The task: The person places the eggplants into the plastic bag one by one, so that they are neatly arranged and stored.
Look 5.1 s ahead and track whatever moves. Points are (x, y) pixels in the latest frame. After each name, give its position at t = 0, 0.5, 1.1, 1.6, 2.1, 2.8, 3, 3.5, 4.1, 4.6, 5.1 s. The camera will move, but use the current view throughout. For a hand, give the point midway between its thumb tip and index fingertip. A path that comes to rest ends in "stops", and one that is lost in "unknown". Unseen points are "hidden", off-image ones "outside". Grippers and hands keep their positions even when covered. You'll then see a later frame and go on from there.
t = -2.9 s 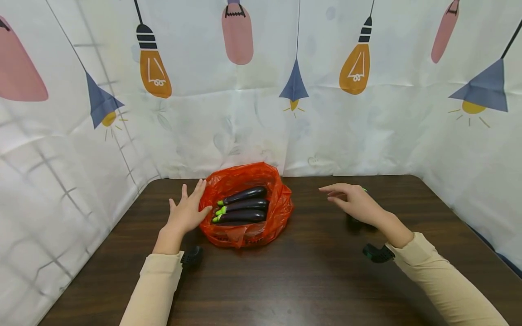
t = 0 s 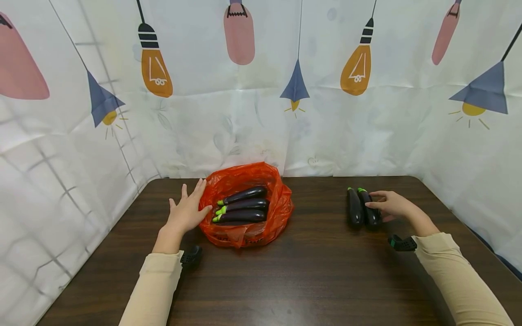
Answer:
dark purple eggplant with green stem: (370, 207) (371, 207) (375, 204) (369, 198) (357, 194) (342, 197) (334, 195) (313, 192) (294, 186) (274, 181) (255, 181)
right hand: (364, 201) (365, 201) (368, 196) (363, 190) (349, 188) (332, 190) (326, 191) (305, 189) (285, 184) (269, 182) (252, 183)

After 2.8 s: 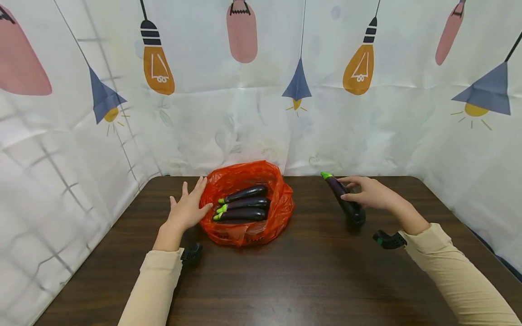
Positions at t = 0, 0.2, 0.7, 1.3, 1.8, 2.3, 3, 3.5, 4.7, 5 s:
dark purple eggplant with green stem: (343, 197) (335, 195) (314, 191) (295, 185) (275, 179) (256, 179) (246, 183) stops
right hand: (333, 190) (327, 190) (306, 188) (286, 183) (270, 181) (253, 181) (243, 183) stops

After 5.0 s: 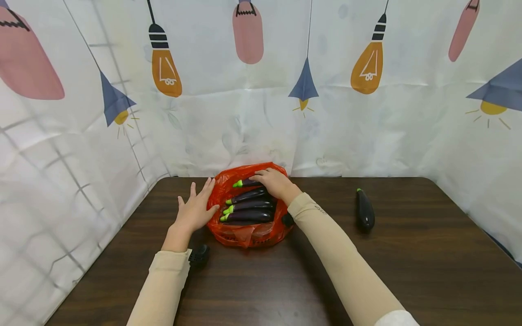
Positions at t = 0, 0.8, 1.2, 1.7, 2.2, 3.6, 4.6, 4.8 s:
right hand: (248, 181) (250, 185) (251, 187) (251, 187) (248, 187) (290, 199) (346, 196) (356, 198)

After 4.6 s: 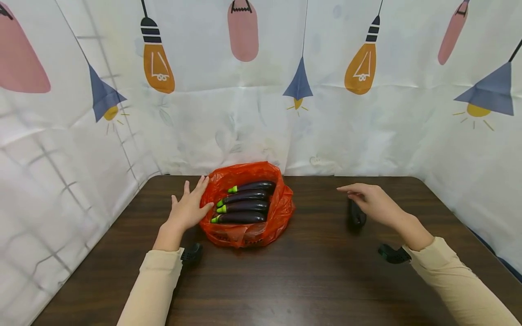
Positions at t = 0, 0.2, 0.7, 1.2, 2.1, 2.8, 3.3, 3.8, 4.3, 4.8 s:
dark purple eggplant with green stem: (356, 210) (356, 210) (356, 210) (356, 210) (357, 207) (358, 205) (358, 200) (353, 197) (344, 190) (328, 190)
right hand: (339, 195) (348, 196) (356, 197) (355, 201) (353, 202) (354, 201) (355, 198) (351, 194) (342, 189) (326, 188)

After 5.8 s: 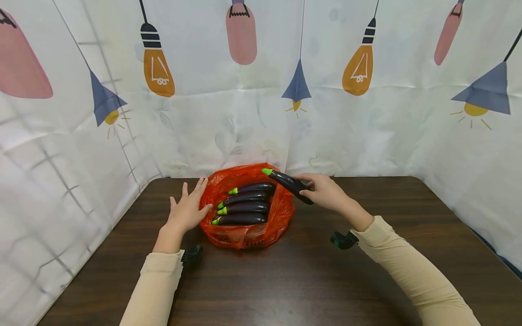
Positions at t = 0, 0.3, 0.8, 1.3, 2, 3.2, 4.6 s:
dark purple eggplant with green stem: (290, 185) (281, 184) (270, 182) (261, 179) (251, 181) stops
right hand: (288, 186) (279, 186) (271, 184) (262, 180) (250, 181) (247, 179) (251, 176)

